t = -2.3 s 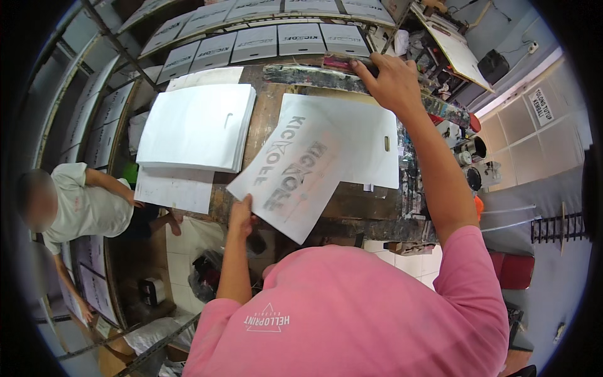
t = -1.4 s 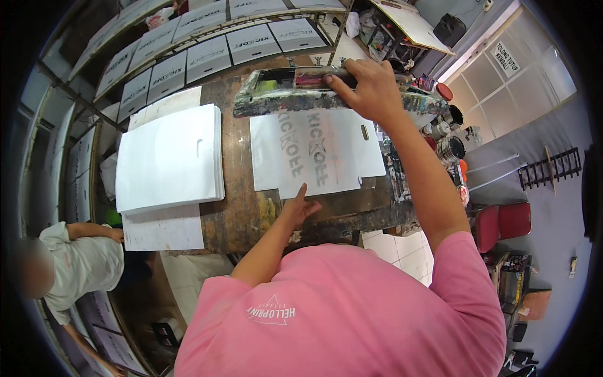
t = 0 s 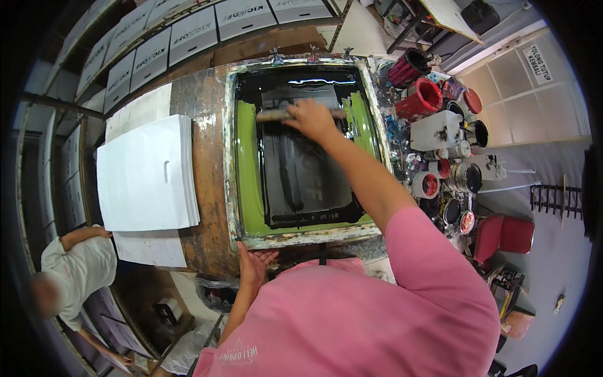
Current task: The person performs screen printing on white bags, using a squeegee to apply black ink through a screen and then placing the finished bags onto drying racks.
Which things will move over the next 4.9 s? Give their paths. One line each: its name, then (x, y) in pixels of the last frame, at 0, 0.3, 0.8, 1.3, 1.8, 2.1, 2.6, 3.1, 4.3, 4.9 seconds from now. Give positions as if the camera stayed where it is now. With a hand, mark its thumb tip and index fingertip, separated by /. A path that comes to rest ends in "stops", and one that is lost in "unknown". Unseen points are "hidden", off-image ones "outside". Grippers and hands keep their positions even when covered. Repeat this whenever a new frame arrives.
screen printing frame: (307, 151) (307, 151) (303, 148) (302, 147) (300, 148) (302, 148) (304, 166) (295, 151) (287, 100) (281, 79)
wooden squeegee: (301, 115) (314, 204) (311, 221) (302, 145) (300, 97) (308, 149) (318, 211) (301, 134) (307, 78) (303, 47)
translucent KICKOFF test sheet: hidden hidden hidden hidden hidden hidden hidden (243, 173) (209, 259) (235, 354)
left hand: (236, 242)/(260, 237) (237, 236)/(263, 229) (238, 228)/(268, 225) (243, 234)/(264, 236) (238, 237)/(266, 233) (238, 235)/(267, 230) (226, 256)/(250, 230) (232, 196)/(207, 189) (197, 297)/(203, 292) (271, 375)/(272, 373)
right hand: (285, 124)/(293, 113) (301, 215)/(302, 200) (297, 230)/(303, 218) (292, 157)/(290, 141) (281, 103)/(290, 96) (296, 160)/(305, 152) (297, 218)/(310, 199) (279, 141)/(320, 122) (328, 88)/(332, 52) (313, 58)/(326, 24)

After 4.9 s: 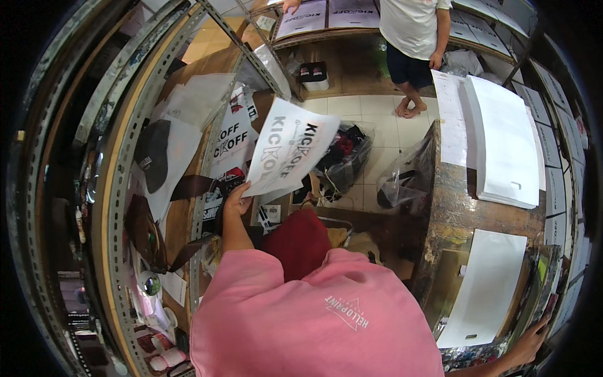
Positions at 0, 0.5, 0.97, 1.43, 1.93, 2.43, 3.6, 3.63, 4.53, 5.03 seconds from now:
screen printing frame: (539, 297) (539, 298) (529, 297) (534, 299) (530, 304) (532, 295) (535, 326) (534, 328) (543, 316) (520, 317)
wooden squeegee: (547, 313) (547, 316) (539, 317) (543, 322) (538, 328) (540, 319) (542, 318) (542, 320) (546, 322) (507, 322)
translucent KICKOFF test sheet: (290, 149) (235, 173) (224, 174) (221, 178) (221, 178) (221, 178) hidden hidden hidden hidden
translucent KICKOFF test sheet: (231, 139) (231, 139) (231, 139) (231, 139) (237, 135) (241, 134) (471, 259) (471, 260) (485, 281) (490, 298)
left hand: (248, 181)/(249, 183) (242, 205)/(239, 202) (232, 183)/(227, 181) (259, 158)/(243, 153) (249, 158)/(245, 157) (261, 142)/(259, 135) (504, 220)/(514, 211) (506, 224)/(515, 216) (416, 293)/(440, 293) (521, 230)/(513, 259)
right hand: (544, 319)/(549, 325) (535, 341)/(550, 324) (542, 313)/(536, 325) (535, 325)/(544, 328) (535, 333)/(542, 331) (539, 324)/(540, 333) (546, 313)/(539, 327) (545, 315)/(538, 329) (549, 315)/(542, 330) (506, 311)/(521, 319)

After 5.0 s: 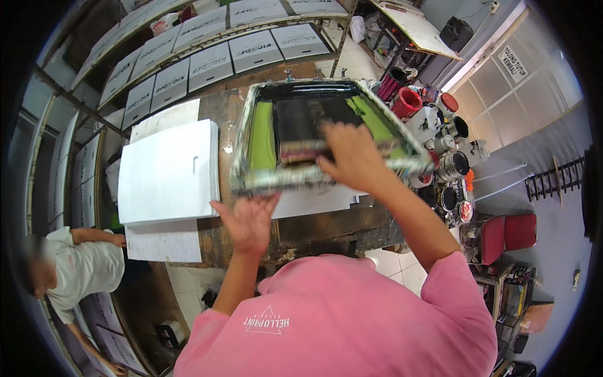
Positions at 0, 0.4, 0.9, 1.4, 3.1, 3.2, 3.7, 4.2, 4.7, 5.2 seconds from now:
screen printing frame: (322, 130) (313, 149) (312, 154) (316, 152) (315, 150) (318, 149) (316, 121) (325, 112) (298, 101) (302, 98)
wooden squeegee: (332, 150) (316, 131) (308, 122) (325, 198) (325, 199) (327, 200) (316, 110) (316, 96) (308, 91) (309, 83)
translucent KICKOFF test sheet: (306, 202) hidden hidden hidden hidden hidden (301, 177) (307, 169) (242, 278) (245, 374)
left hand: (219, 202)/(259, 175) (250, 226)/(273, 228) (250, 232)/(270, 230) (253, 222)/(274, 223) (252, 225)/(278, 225) (253, 222)/(279, 221) (270, 186)/(247, 174) (273, 186)/(262, 186) (205, 277)/(209, 276) outside
right hand: (319, 160)/(325, 125) (312, 137)/(305, 126) (295, 131)/(300, 123) (315, 209)/(316, 196) (314, 200)/(318, 188) (316, 207)/(320, 194) (307, 114)/(324, 102) (303, 102)/(321, 92) (311, 98)/(324, 74) (314, 93)/(328, 65)

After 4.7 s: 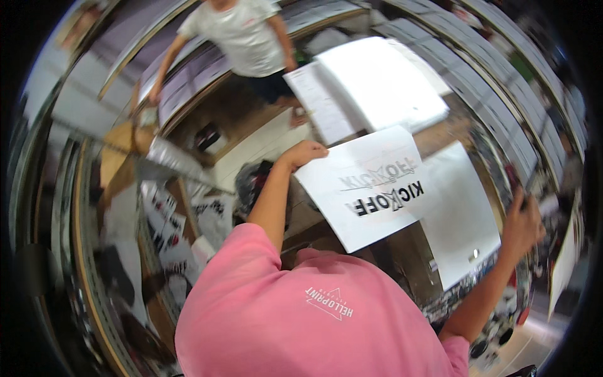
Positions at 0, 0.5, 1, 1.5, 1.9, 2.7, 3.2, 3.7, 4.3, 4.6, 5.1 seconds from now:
screen printing frame: (509, 184) (507, 187) (505, 186) (501, 193) (503, 194) (495, 192) (481, 212) (459, 214) (452, 216) (453, 216) (460, 216)
wooden squeegee: (518, 188) (520, 187) (519, 190) (515, 196) (516, 197) (507, 202) (461, 237) (485, 206) (472, 201) (438, 228) (424, 241)
translucent KICKOFF test sheet: (366, 188) (219, 216) (184, 219) (195, 213) (176, 229) (180, 228) hidden hidden hidden hidden hidden
left hand: (328, 153)/(326, 157) (189, 245)/(192, 243) (194, 256)/(193, 259) (179, 248)/(179, 245) (184, 253)/(184, 258) (276, 181)/(269, 173) (419, 158)/(428, 188) (388, 182)/(378, 203) (385, 184)/(375, 205) (386, 184)/(377, 206) (392, 180)/(391, 204)
right hand: (517, 193)/(531, 196) (517, 194)/(534, 196) (516, 198)/(532, 199) (512, 201)/(530, 206) (514, 203)/(532, 206) (506, 205)/(517, 214) (451, 236)/(470, 226) (479, 205)/(485, 197) (463, 197)/(472, 193) (426, 226)/(441, 217) (413, 235)/(424, 233)

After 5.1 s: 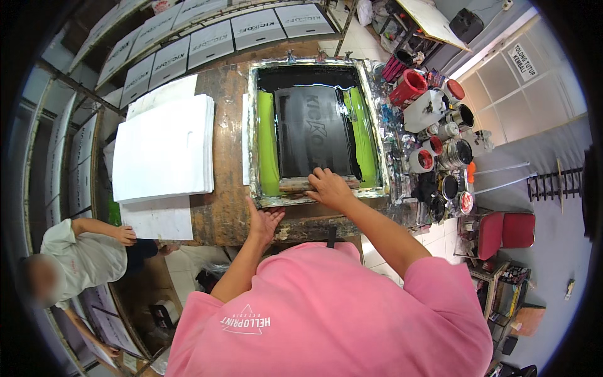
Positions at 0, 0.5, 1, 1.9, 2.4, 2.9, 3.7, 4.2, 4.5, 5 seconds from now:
screen printing frame: (314, 130) (317, 125) (312, 97) (317, 64) (310, 73) (308, 103) (312, 133) (312, 133) (314, 128) (322, 101)
wooden squeegee: (319, 184) (324, 166) (317, 97) (309, 52) (310, 63) (321, 124) (311, 137) (308, 98) (323, 178) (320, 102)
white bag with cut-out handle: (303, 147) (303, 147) (303, 147) (306, 135) (213, 168) (168, 186) stops
left hand: (244, 195)/(271, 199) (224, 193)/(262, 187) (294, 195)/(272, 170) (251, 162)/(250, 146) (149, 212)/(145, 204) (215, 171)/(243, 152) (241, 203)/(266, 212) (242, 204)/(262, 210) (244, 203)/(269, 202) (281, 183)/(258, 161)
right hand: (308, 193)/(312, 180) (308, 177)/(318, 160) (304, 102)/(327, 92) (294, 53)/(320, 48) (303, 64)/(328, 56) (307, 129)/(322, 97) (303, 147)/(302, 132) (296, 103)/(301, 99) (315, 186)/(317, 173) (314, 104)/(329, 89)

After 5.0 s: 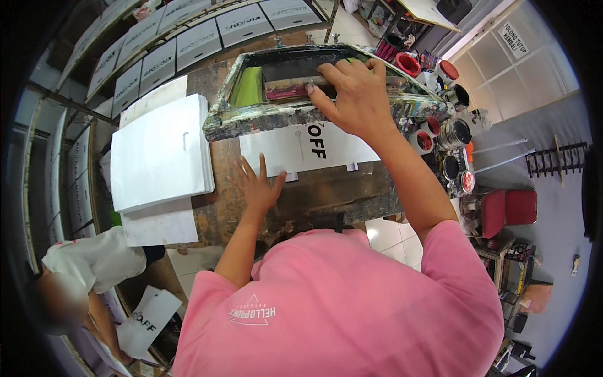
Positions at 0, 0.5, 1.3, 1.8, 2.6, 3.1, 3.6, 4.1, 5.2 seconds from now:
screen printing frame: (320, 90) (314, 58) (298, 52) (295, 68) (310, 123) (310, 125) (312, 122) (317, 112) (295, 36)
wooden squeegee: (318, 90) (309, 43) (305, 38) (306, 56) (302, 83) (308, 122) (322, 170) (328, 140) (302, 20)
white bag with cut-out handle: (311, 147) (311, 147) (197, 166) (162, 173) (169, 168) stops
white bag with cut-out handle: hidden hidden (295, 129) (295, 129) hidden hidden hidden hidden (266, 128)
left hand: (284, 175)/(258, 155) (293, 165)/(268, 152) (149, 216)/(131, 201) (135, 204)/(119, 210) (241, 202)/(267, 208) (244, 201)/(268, 205) (244, 192)/(267, 195) (229, 184)/(253, 168) (196, 177)/(182, 161)
right hand: (313, 93)/(326, 77) (303, 42)/(323, 35) (312, 32)/(328, 26) (310, 54)/(322, 35) (302, 88)/(294, 80) (301, 133)/(301, 119) (313, 180)/(319, 169) (316, 147)/(325, 131) (304, 18)/(324, 14)

